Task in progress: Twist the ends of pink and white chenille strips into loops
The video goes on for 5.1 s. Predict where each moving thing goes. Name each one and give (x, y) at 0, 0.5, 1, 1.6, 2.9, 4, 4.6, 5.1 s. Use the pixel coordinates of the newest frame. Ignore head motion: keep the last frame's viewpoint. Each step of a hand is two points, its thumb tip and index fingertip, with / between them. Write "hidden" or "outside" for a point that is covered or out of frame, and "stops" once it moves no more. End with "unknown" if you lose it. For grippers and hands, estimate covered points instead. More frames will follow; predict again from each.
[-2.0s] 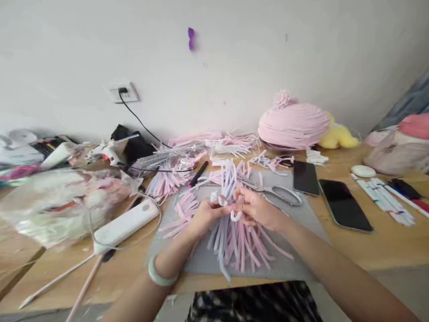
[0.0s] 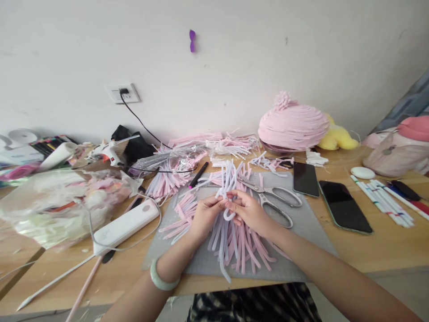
left hand: (228, 201)/(229, 209) (222, 194)/(225, 205) (223, 195)/(222, 193) (229, 202)/(228, 200) (223, 199)/(220, 201) (229, 200)/(225, 203) (222, 196)/(218, 201) (226, 197)/(227, 194)
right hand: (225, 202)/(226, 198) (226, 199)/(222, 200) (229, 197)/(227, 203) (229, 197)/(227, 203) (229, 200)/(230, 198) (228, 202)/(227, 201) (237, 189)/(238, 190) (234, 191)/(233, 192)

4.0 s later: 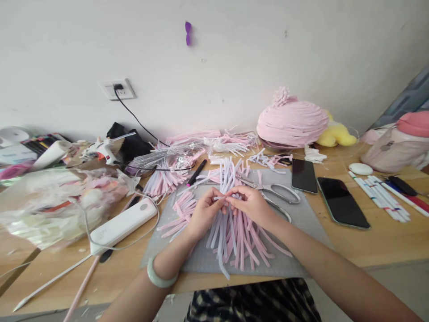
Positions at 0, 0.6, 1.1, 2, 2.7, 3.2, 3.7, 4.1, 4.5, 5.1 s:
left hand: (228, 198)/(223, 200) (221, 194)/(217, 199) (225, 195)/(226, 191) (226, 196)/(228, 192) (224, 193)/(230, 199) (226, 192)/(228, 202) (232, 198)/(226, 207) (228, 197)/(223, 204) (226, 196)/(220, 204) (227, 198)/(225, 203)
right hand: (227, 200)/(226, 198) (235, 187)/(237, 187) (233, 189)/(232, 190) (233, 190)/(233, 190) (228, 202)/(221, 192) (227, 204)/(220, 198) (231, 203)/(227, 200) (232, 202)/(229, 200) (232, 201)/(230, 200) (230, 200)/(231, 190)

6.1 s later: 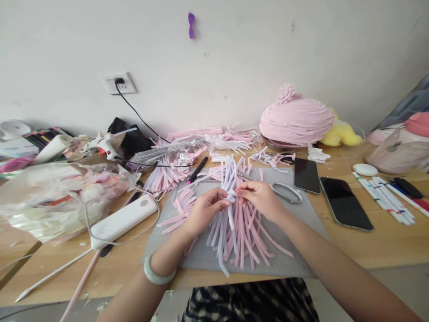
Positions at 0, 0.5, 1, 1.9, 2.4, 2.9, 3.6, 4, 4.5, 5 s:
twisted white chenille strip piece: (231, 198) (229, 193) (227, 191) (222, 191) (220, 195) (222, 199) stops
left hand: (231, 202)/(229, 198) (228, 198)/(228, 192) (229, 199)/(232, 208) (227, 193)/(228, 192) (231, 196)/(225, 194) (234, 205)/(226, 199) (232, 199)/(223, 194) (224, 194)/(220, 193) (225, 196)/(224, 199) (221, 203)/(222, 202)
right hand: (234, 191)/(236, 194) (234, 190)/(235, 194) (232, 193)/(231, 197) (226, 195)/(230, 205) (232, 197)/(230, 201) (236, 192)/(235, 197) (230, 194)/(232, 193) (225, 203)/(227, 204) (230, 198)/(229, 201) (228, 200)/(222, 196)

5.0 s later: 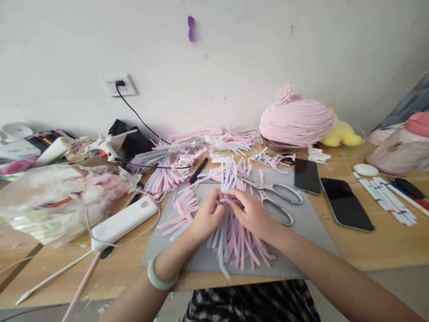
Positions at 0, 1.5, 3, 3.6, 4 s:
twisted white chenille strip piece: (223, 198) (226, 193) (231, 192) stops
left hand: (221, 204)/(223, 203) (227, 196)/(227, 194) (227, 201)/(228, 190) (224, 194)/(226, 203) (227, 196)/(231, 206)
right hand: (229, 201)/(222, 197) (228, 200)/(231, 209) (237, 189)/(238, 187) (232, 191)/(238, 199) (238, 186)/(246, 198)

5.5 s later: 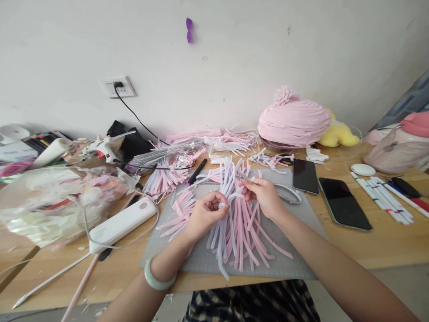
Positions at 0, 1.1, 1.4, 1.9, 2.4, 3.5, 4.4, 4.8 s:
twisted white chenille strip piece: (231, 196) (226, 198) (228, 206) (227, 205) (229, 200) stops
left hand: (232, 206)/(225, 206) (224, 194)/(224, 198) (230, 203)/(230, 203) (225, 204)/(227, 206) (230, 199)/(227, 203) (221, 191)/(220, 194) (224, 194)/(224, 200) (226, 198)/(224, 204)
right hand: (242, 179)/(240, 187) (231, 197)/(228, 205) (231, 206)/(229, 211) (229, 212)/(235, 208) (237, 202)/(231, 207) (229, 197)/(229, 206) (229, 204)/(225, 207) (230, 205)/(230, 210)

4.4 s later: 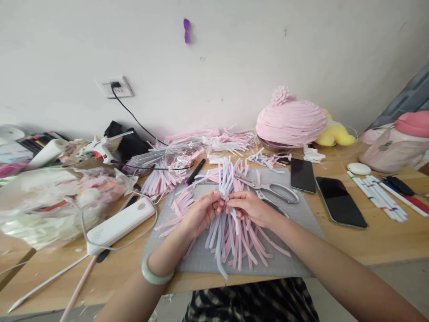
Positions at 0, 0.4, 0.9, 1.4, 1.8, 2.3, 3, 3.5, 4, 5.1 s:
left hand: (222, 194)/(221, 200) (224, 198)/(222, 204) (221, 203)/(223, 206) (224, 200)/(224, 199) (227, 205)/(225, 200) (227, 203)/(226, 203) (229, 203)/(227, 204) (225, 197)/(220, 194) (230, 203)/(223, 194) (224, 196)/(221, 196)
right hand: (227, 204)/(223, 207) (228, 205)/(228, 210) (227, 201)/(228, 202) (232, 204)/(225, 204) (231, 205)/(226, 204) (231, 207)/(224, 205) (230, 203)/(231, 208) (228, 202)/(225, 203) (232, 200)/(230, 206) (227, 199)/(233, 206)

